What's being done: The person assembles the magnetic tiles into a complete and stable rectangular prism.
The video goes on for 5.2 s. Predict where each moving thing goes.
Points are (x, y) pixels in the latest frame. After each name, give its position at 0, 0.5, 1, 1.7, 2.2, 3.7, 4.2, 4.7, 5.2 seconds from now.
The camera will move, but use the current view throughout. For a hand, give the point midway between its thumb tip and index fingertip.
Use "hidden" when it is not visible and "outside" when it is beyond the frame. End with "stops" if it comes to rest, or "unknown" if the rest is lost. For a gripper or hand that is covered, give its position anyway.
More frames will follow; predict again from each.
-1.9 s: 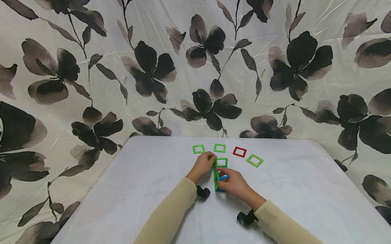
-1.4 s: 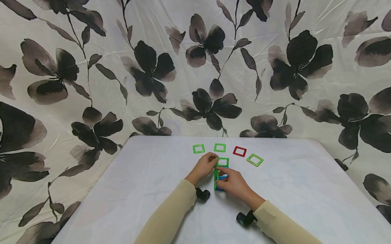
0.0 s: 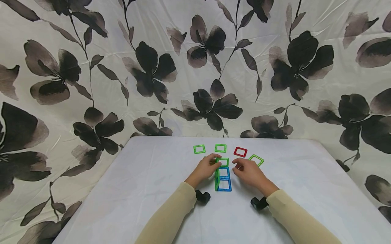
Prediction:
lime square tile with red back: (256, 161) (254, 161) (252, 161) (254, 161) (254, 161) (244, 169) (241, 171) (239, 171) (235, 170)
right hand: (226, 165) (234, 162) (240, 159) (245, 163) (247, 165) (236, 169) (234, 169) (231, 166) (228, 165)

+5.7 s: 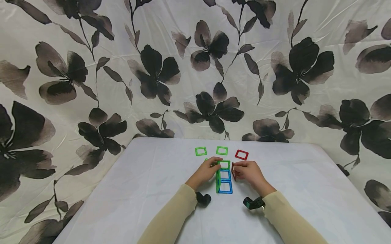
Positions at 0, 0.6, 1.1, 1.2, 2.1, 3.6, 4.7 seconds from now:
right hand: (228, 165) (226, 165) (224, 165) (224, 165) (223, 164) (230, 158) (234, 155)

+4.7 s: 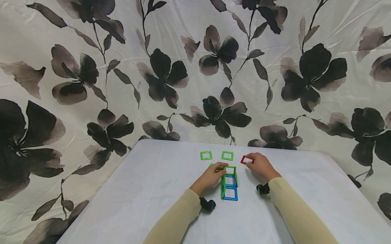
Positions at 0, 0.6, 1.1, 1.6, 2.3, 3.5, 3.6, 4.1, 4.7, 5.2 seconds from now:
red square tile with green back: (247, 161) (248, 160) (248, 161) (248, 161) (245, 164) (245, 171) (245, 172) (247, 176) (247, 182) (246, 186)
right hand: (240, 160) (241, 159) (241, 161) (241, 161) (237, 160) (236, 167) (237, 168) (238, 172) (239, 176) (238, 179)

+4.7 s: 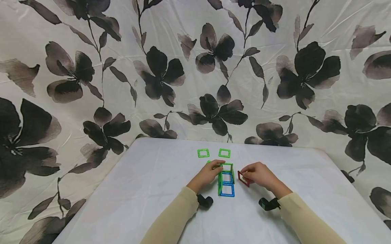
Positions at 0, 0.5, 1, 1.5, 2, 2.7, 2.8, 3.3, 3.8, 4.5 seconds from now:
red square tile with green back: (244, 179) (243, 183) (241, 186) (238, 187) (236, 186) stops
right hand: (235, 173) (235, 176) (232, 179) (230, 178) (228, 179) (227, 178) (226, 178) (226, 178) (226, 178) (229, 171)

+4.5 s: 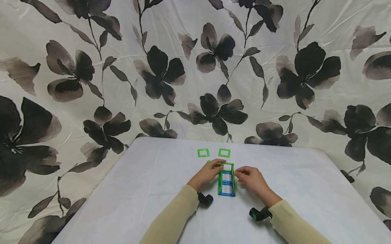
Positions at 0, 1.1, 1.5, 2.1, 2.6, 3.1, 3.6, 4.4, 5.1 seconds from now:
green and blue magnetic tile structure: (227, 180) (227, 180) (229, 181) (231, 180) (232, 178) (233, 176) (235, 175) (239, 173) (239, 173)
lime square tile with red back: (233, 173) (235, 174) (237, 176) (240, 177) (241, 178) (241, 179) (243, 178) (246, 178) (246, 177)
red square tile with green back: (235, 186) (234, 187) (234, 188) (233, 186) (229, 184) (226, 180) (228, 178) (232, 176) (231, 176)
left hand: (219, 163) (221, 162) (220, 163) (218, 171) (214, 173) (213, 166) (217, 163) (221, 161) (214, 156)
right hand: (229, 171) (222, 160) (224, 162) (230, 162) (235, 162) (239, 163) (242, 163) (245, 164) (245, 164)

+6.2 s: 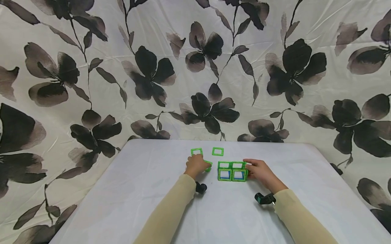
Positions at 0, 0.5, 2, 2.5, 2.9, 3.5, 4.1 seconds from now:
green square magnetic tile: (206, 165) (206, 165) (206, 162) (210, 167) (214, 169) (216, 169) (218, 170)
left hand: (201, 161) (201, 165) (203, 165) (207, 166) (210, 168) (212, 169) (214, 169)

